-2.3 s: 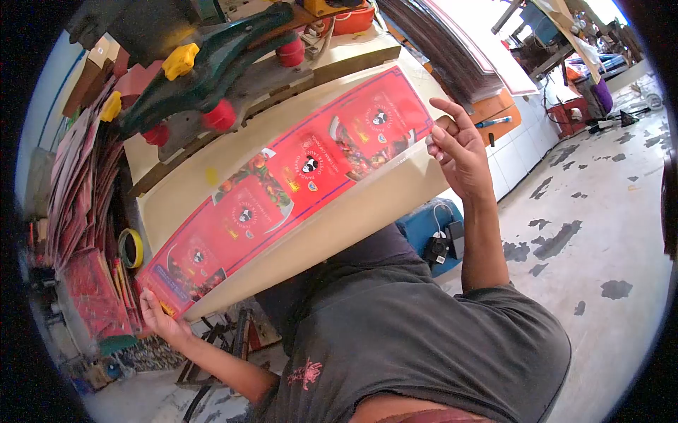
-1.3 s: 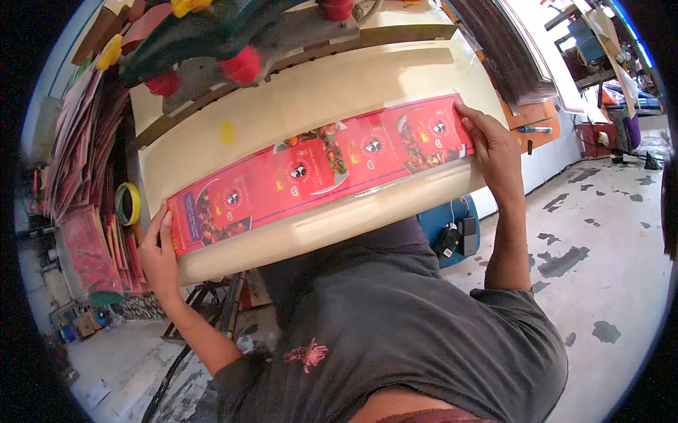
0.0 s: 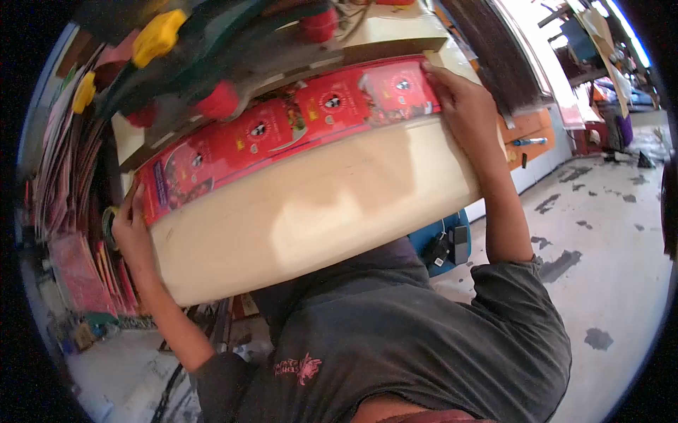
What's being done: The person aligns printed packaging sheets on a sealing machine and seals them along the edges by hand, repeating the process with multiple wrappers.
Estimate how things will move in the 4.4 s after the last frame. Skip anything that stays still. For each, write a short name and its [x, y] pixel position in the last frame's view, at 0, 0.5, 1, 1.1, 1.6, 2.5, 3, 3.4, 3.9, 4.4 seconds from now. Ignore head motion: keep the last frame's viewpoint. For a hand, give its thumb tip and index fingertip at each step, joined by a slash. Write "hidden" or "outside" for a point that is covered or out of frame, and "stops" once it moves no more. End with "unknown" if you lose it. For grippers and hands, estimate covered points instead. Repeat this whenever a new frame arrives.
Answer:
long red printed packaging sheet in clear plastic: [281, 125] [248, 143] [240, 142] [241, 142] [270, 127] [269, 131] [248, 142] [256, 138] [268, 130] [275, 126]
left hand: [139, 190]/[135, 183] [135, 194]/[130, 187] [134, 193]/[132, 184] [134, 193]/[132, 185] [136, 189]/[134, 182] [136, 199]/[133, 192] [141, 220]/[140, 213] stops
right hand: [435, 80]/[428, 67] [433, 80]/[427, 65] [431, 81]/[427, 65] [431, 81]/[427, 66] [434, 80]/[429, 67] [437, 83]/[431, 69] [445, 108]/[439, 92] stops

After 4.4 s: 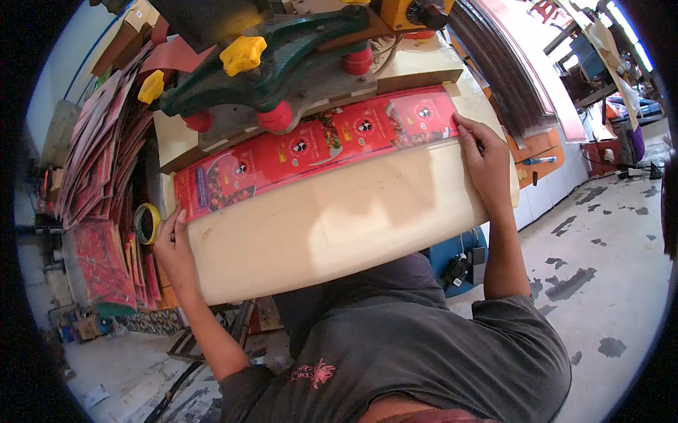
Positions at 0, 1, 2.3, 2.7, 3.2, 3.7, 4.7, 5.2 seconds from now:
long red printed packaging sheet in clear plastic: [312, 146] [312, 145] [305, 148] [302, 150] [324, 224] [320, 298] [301, 316] [300, 312]
left hand: [181, 213]/[177, 207] [178, 209]/[171, 197] [180, 192]/[170, 182] [175, 200]/[159, 191] [185, 275]/[174, 262] [287, 260]/[282, 228] [316, 232]/[310, 219] [252, 214]/[241, 209]

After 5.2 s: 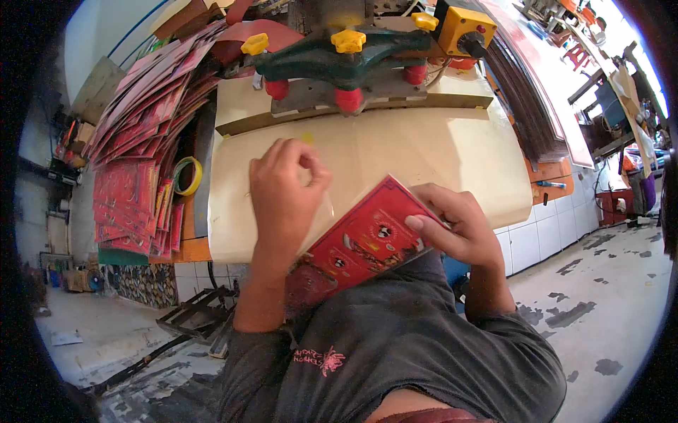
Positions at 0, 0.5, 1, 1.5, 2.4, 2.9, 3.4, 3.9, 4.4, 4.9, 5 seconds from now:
long red printed packaging sheet in clear plastic: [341, 257] [440, 237] [445, 225] [457, 246] [449, 249] [458, 242] [487, 239] [437, 210] [409, 202] [201, 212] [223, 211]
left hand: [314, 168]/[308, 160] [131, 266]/[130, 265] [252, 238]/[250, 234] [354, 272]/[352, 263] [356, 276]/[357, 270] [232, 255]/[244, 249] [153, 298]/[163, 293] [263, 256]/[253, 226] [353, 246]/[351, 237] [179, 235]/[177, 206] [190, 229]/[188, 204]
right hand: [413, 221]/[403, 197] [586, 171]/[575, 155] [584, 157]/[573, 143] [603, 171]/[589, 153] [591, 164]/[575, 147] [596, 173]/[585, 157] [617, 191]/[606, 177] [580, 119]/[558, 101] [485, 145]/[464, 138] [395, 261]/[373, 233] [416, 228]/[394, 211]

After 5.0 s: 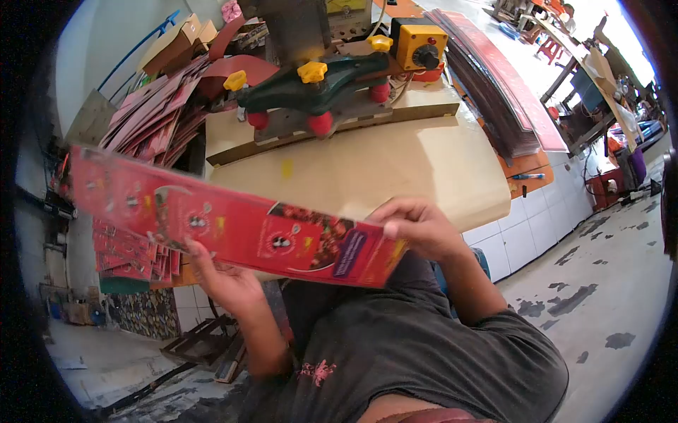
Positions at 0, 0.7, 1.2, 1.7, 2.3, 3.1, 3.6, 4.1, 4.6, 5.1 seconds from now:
long red printed packaging sheet in clear plastic: [217, 227] [253, 206] [325, 187] [341, 220] [360, 219] [344, 184] [345, 181] [343, 151] [340, 153] [334, 155]
left hand: [188, 246]/[186, 225] [207, 227]/[206, 216] [175, 244]/[168, 230] [181, 229]/[186, 227] [186, 223]/[196, 222] [176, 215]/[180, 208] [207, 219]/[206, 217] [222, 181]/[221, 175] stops
right hand: [387, 229]/[368, 218] [409, 206]/[395, 202] [511, 145]/[498, 135] [492, 158]/[485, 162] [482, 153]/[468, 159] [478, 137]/[469, 140] [467, 161]/[464, 159] [449, 132]/[447, 125] stops

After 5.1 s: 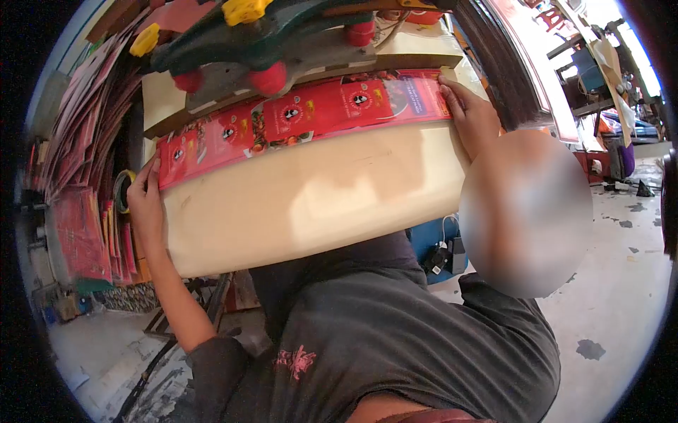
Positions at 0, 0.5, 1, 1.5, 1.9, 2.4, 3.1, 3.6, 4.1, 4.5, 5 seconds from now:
long red printed packaging sheet in clear plastic: [293, 116] [277, 121] [277, 120] [299, 113] [290, 117] [278, 121] [281, 122] [295, 114] stops
left hand: [156, 163]/[157, 155] [152, 167]/[153, 159] [154, 168]/[154, 160] [157, 161]/[156, 154] [156, 167]/[156, 161] [160, 185]/[158, 174] stops
right hand: [445, 90]/[444, 82] [441, 87]/[443, 78] [445, 89]/[440, 79] [447, 89]/[445, 83] [450, 92]/[446, 82] [460, 116]/[455, 102] stops

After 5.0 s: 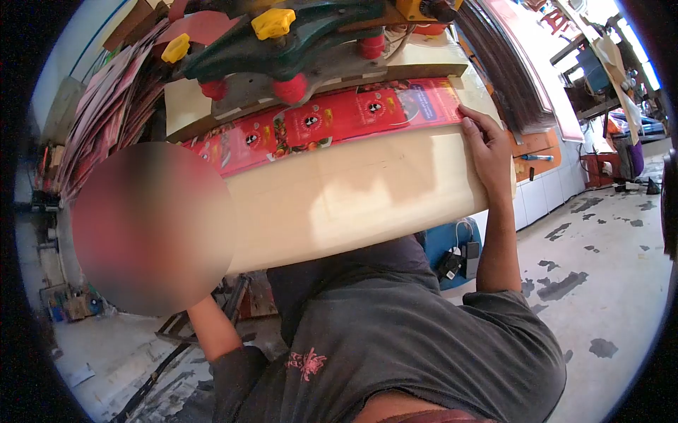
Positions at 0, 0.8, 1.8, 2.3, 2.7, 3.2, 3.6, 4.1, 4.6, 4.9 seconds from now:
long red printed packaging sheet in clear plastic: [312, 122] [312, 121] [309, 124] [308, 124] [311, 133] [313, 213] [290, 273] [300, 286] [308, 284] [310, 266]
left hand: [184, 183]/[181, 176] [189, 160]/[182, 150] [183, 160]/[175, 149] [183, 162]/[173, 153] [179, 172]/[167, 160] [183, 275]/[174, 267] [261, 239]/[254, 221] [312, 203]/[311, 188] [298, 197]/[292, 191] [203, 212]/[193, 206]
right hand: [468, 121]/[463, 109] [452, 94]/[451, 87] [457, 91]/[460, 78] [468, 88]/[473, 71] [478, 92]/[478, 73] [471, 133]/[459, 117] [403, 189]/[390, 163] [375, 223]/[360, 195] [365, 230]/[350, 200] [424, 206]/[415, 179]

